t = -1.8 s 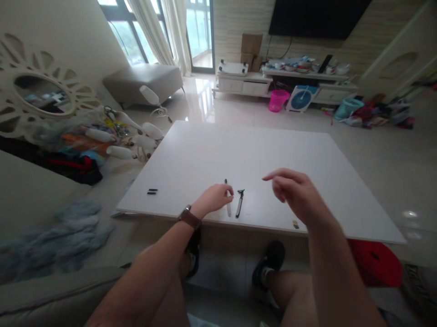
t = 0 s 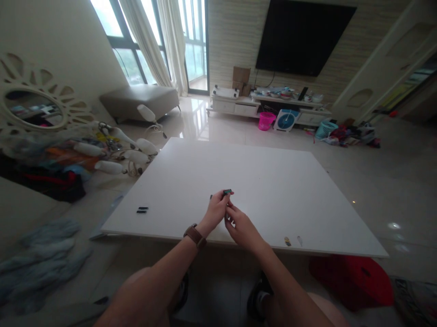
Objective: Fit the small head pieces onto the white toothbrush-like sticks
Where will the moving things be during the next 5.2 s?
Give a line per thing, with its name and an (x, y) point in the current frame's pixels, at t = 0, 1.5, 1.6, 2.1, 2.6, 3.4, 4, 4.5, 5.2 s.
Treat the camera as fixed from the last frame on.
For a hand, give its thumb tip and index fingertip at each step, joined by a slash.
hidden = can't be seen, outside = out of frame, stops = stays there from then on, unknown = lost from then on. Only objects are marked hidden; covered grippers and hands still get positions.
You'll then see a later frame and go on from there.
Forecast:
black and silver razor handle: (227, 203) (230, 207) (233, 204) (238, 208) (238, 210) (237, 211) (237, 210) (236, 209) (232, 208)
black and green razor cartridge: (227, 192) (239, 200) (240, 200) (246, 202) (246, 203) (246, 204) (244, 202) stops
left hand: (232, 193)/(234, 195) (236, 205)/(235, 214) (236, 204)/(235, 214) (242, 207)/(243, 215) (243, 209)/(243, 216) (243, 210)/(241, 217) (244, 208)/(241, 217) (245, 207)/(241, 217) (240, 209)/(238, 217)

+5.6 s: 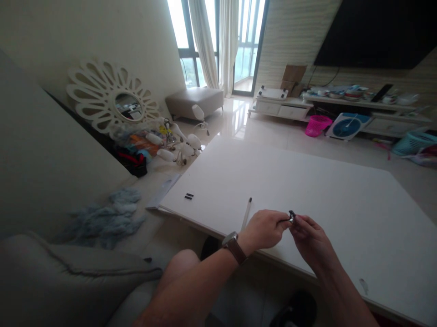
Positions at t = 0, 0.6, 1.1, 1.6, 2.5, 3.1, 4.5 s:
black and silver razor handle: (284, 221) (285, 220) (286, 220) (286, 220) (282, 215) (233, 199) (243, 209)
black and green razor cartridge: (292, 215) (296, 214) (298, 216) (297, 215) (295, 212) (297, 208) (301, 213)
white toothbrush with dark bristles: (247, 213) (247, 213) (247, 213) (247, 213) (247, 213) (247, 213) (276, 206)
left hand: (291, 225)/(288, 232) (293, 223)/(291, 232) (294, 224)/(294, 233) (294, 224)/(295, 232) (290, 219)/(289, 226) (235, 202)/(236, 203) (284, 208)/(280, 208)
right hand: (297, 219)/(297, 218) (302, 218)/(302, 218) (303, 220)/(304, 221) (303, 221)/(303, 220) (301, 216)/(301, 216) (302, 214)/(303, 214) (303, 219)/(306, 217)

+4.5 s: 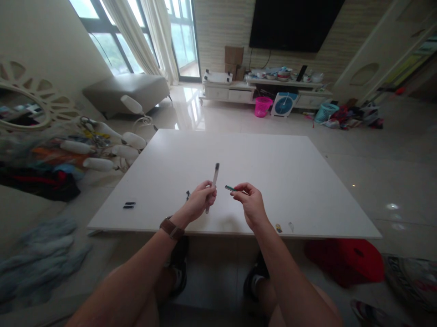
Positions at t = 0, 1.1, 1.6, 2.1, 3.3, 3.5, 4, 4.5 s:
black and green razor cartridge: (230, 188) (226, 207) (214, 190) stops
white toothbrush with dark bristles: (212, 188) (226, 186) (218, 194) (223, 189) (219, 192) (218, 193) (224, 188) (214, 196)
left hand: (217, 188)/(215, 189) (225, 208)/(223, 211) (214, 188)/(212, 189) (215, 191)/(215, 192) stops
right hand: (231, 193)/(235, 190) (241, 178)/(240, 182) (227, 190)/(226, 195) (231, 189)/(230, 194) (231, 189)/(231, 198) (231, 189)/(231, 198) (235, 187)/(235, 196) (231, 190)/(232, 197)

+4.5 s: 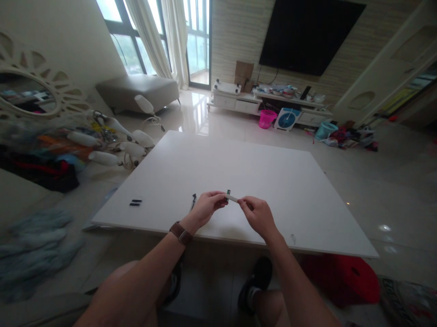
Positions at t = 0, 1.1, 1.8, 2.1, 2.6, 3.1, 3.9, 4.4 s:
white toothbrush with dark bristles: (241, 202) (241, 204) (240, 205) (239, 206) (241, 204) (236, 213) (243, 204) (250, 199)
right hand: (243, 197)/(242, 204) (239, 204)/(240, 212) (238, 204)/(241, 214) (238, 204)/(242, 215) (237, 205)/(241, 217) (237, 206)/(242, 217) (243, 199)/(246, 209) (246, 196)/(248, 207)

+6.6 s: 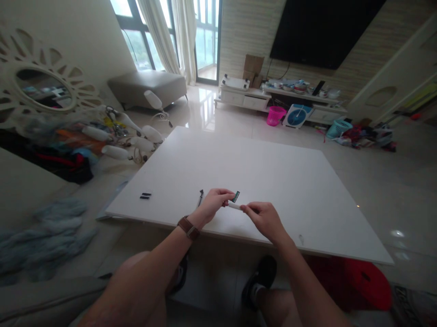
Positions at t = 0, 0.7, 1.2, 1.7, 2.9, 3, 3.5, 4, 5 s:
white toothbrush with dark bristles: (244, 208) (243, 210) (245, 206) (250, 202) (250, 204) (256, 199) (253, 202) (252, 204) (247, 209)
right hand: (245, 204)/(248, 215) (244, 205)/(249, 217) (246, 202)/(250, 213) (246, 203)/(250, 213) (252, 199)/(253, 208) (253, 198)/(254, 207) (253, 199)/(254, 207) (251, 201)/(252, 210) (246, 206)/(249, 215)

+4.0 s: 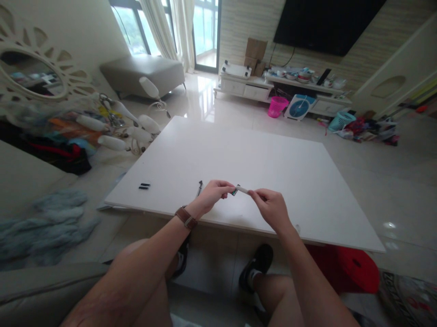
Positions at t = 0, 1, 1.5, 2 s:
white toothbrush with dark bristles: (251, 193) (246, 198) (248, 195) (241, 204)
right hand: (250, 191)/(251, 200) (245, 196)/(247, 205) (245, 195)/(247, 203) (243, 199)/(246, 207)

